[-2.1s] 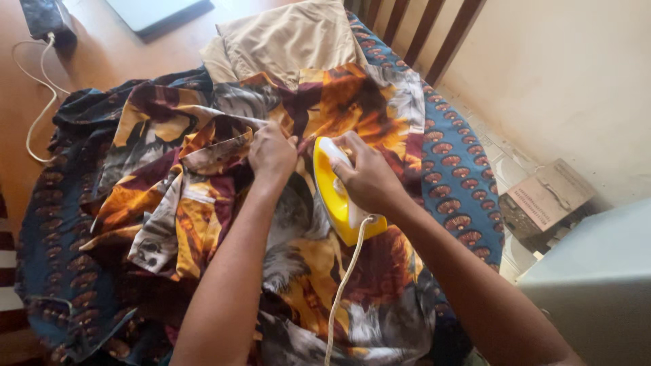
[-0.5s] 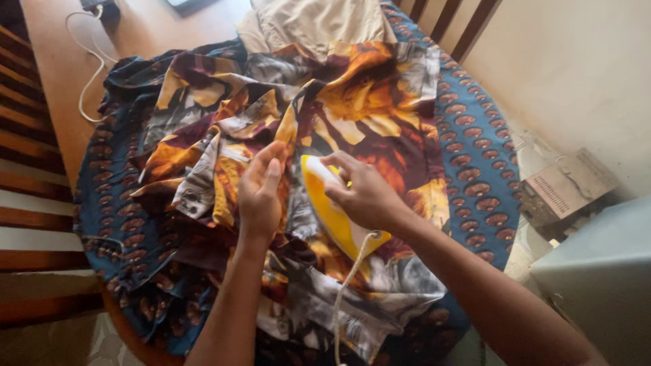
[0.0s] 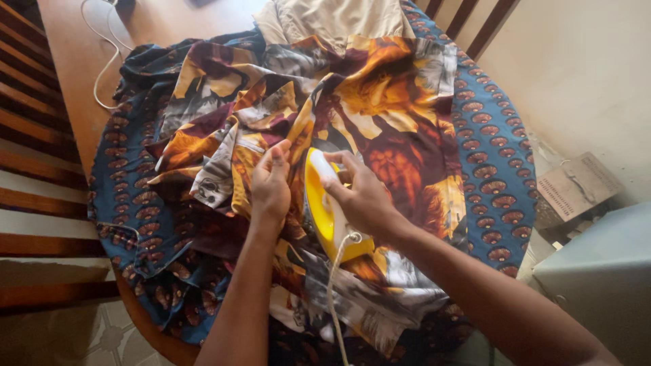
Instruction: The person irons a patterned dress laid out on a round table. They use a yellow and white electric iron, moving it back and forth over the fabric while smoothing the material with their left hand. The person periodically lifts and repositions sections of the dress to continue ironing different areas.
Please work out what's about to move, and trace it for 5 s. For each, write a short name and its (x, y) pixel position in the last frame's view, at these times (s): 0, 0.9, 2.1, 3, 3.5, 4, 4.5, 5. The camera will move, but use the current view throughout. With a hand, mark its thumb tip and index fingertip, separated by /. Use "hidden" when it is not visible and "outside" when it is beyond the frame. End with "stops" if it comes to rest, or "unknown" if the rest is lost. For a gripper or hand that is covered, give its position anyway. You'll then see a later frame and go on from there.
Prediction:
yellow and white electric iron: (332, 206) (346, 194) (373, 219) (383, 165) (383, 205) (400, 211) (405, 181) (392, 123)
left hand: (276, 149)/(289, 141) (299, 155)/(319, 149) (305, 159)/(310, 149) (350, 206)/(337, 169) (333, 196)/(336, 167) (334, 196)/(339, 166) (361, 215)/(351, 171) (360, 215)/(352, 172)
right hand: (325, 180)/(325, 160) (344, 172)/(345, 146) (374, 215)/(373, 177) (384, 142)/(380, 117) (386, 191)/(383, 158) (405, 196)/(406, 168) (410, 158)/(407, 136) (389, 92)/(387, 77)

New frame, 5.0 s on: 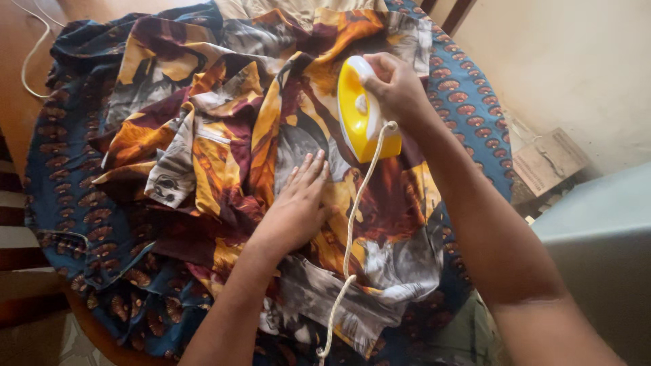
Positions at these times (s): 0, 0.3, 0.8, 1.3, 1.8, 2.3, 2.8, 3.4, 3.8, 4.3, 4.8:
yellow and white electric iron: (364, 110) (390, 163) (393, 122) (404, 168) (405, 175) (401, 146) (396, 123) (412, 160) (438, 175) (439, 202) (446, 209)
left hand: (335, 208)/(325, 163) (341, 207)/(330, 161) (345, 214)/(329, 164) (341, 202)/(321, 157) (340, 177)/(322, 135) (337, 175)/(318, 135) (336, 174)/(315, 134) (344, 178)/(329, 133) (372, 226)/(367, 164) stops
right hand: (360, 76)/(357, 60) (394, 142)/(389, 117) (398, 93)/(396, 80) (411, 145)/(409, 122) (413, 154)/(414, 132) (410, 114)/(411, 98) (402, 87)/(402, 73) (431, 129)/(427, 108) (450, 151)/(450, 128) (451, 182)/(451, 158) (460, 192)/(458, 163)

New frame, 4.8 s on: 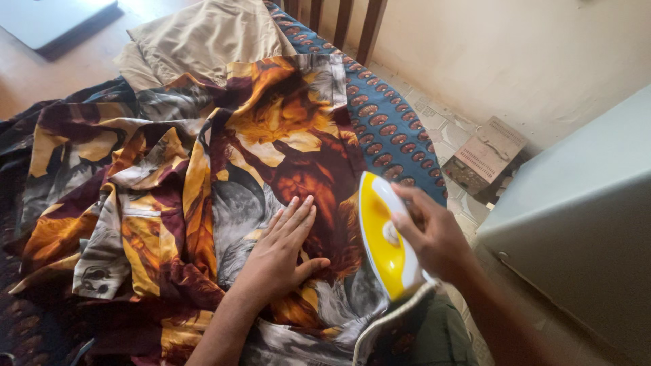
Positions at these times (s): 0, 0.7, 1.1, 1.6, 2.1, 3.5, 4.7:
yellow and white electric iron: (391, 235) (390, 227) (364, 167) (383, 222) (376, 201) (373, 220) (364, 182)
right hand: (398, 217)/(393, 188) (394, 206)/(389, 180) (366, 139)/(363, 122) (386, 196)/(381, 173) (380, 175)/(375, 155) (375, 193)/(373, 169) (365, 155)/(363, 134)

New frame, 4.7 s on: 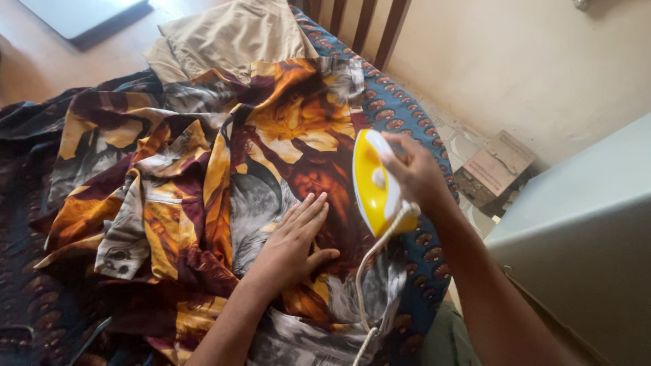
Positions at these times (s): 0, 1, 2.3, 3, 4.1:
yellow and white electric iron: (380, 183) (317, 162) (318, 225) (307, 229) (320, 267)
orange, maroon and grey patterned dress: (230, 208) (230, 208) (233, 217) (235, 220) (229, 223)
left hand: (338, 256)/(324, 203) (298, 205)/(266, 180) (213, 189)/(226, 170) (206, 188)/(226, 173) (271, 242)/(266, 211)
right hand: (383, 157)/(381, 137) (308, 135)/(304, 118) (309, 212)/(289, 186) (296, 213)/(279, 186) (374, 216)/(376, 187)

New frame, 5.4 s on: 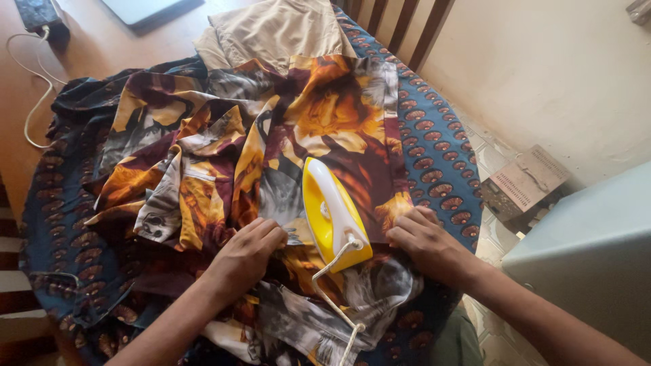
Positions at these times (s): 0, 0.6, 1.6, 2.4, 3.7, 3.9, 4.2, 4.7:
yellow and white electric iron: (334, 216) (334, 216) (334, 216) (334, 216) (341, 166) (331, 174) (335, 181) (322, 177)
orange, maroon and grey patterned dress: (259, 201) (258, 214) (264, 211) stops
left hand: (277, 248)/(280, 243) (271, 280)/(275, 277) (296, 127)/(284, 96) (303, 125)/(292, 95) (304, 227)/(286, 185) (299, 205)/(284, 170) (297, 209)/(281, 173) (296, 209)/(278, 174)
right hand: (398, 245)/(390, 238) (400, 282)/(397, 277) (369, 131)/(384, 102) (371, 110)/(386, 85) (339, 144)/(341, 143) (331, 154)/(336, 146) (332, 157)/(335, 150) (314, 147)/(316, 141)

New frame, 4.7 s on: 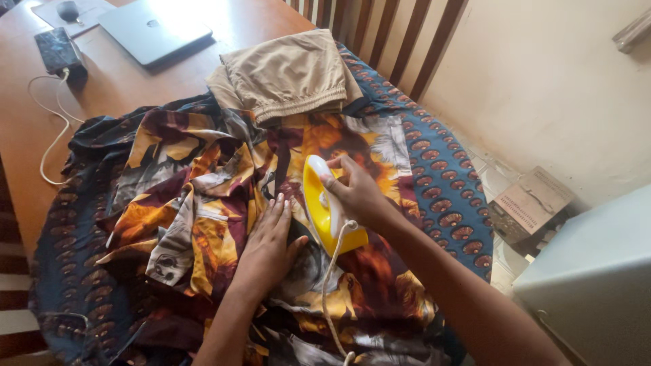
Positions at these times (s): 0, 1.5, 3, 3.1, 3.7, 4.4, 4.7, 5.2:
yellow and white electric iron: (331, 206) (310, 198) (339, 199) (350, 205) (343, 185) (338, 188) (332, 176) (315, 157)
left hand: (305, 239)/(286, 203) (272, 208)/(273, 199) (303, 240)/(296, 208) (302, 240)/(297, 208) (302, 214)/(294, 197) (302, 193)/(289, 175) (300, 194)/(288, 175) (286, 190)/(287, 177)
right hand: (323, 176)/(324, 169) (305, 176)/(306, 166) (331, 180)/(334, 163) (344, 185)/(346, 170) (337, 162)/(336, 149) (335, 168)/(330, 154) (329, 154)/(327, 139) (308, 136)/(306, 122)

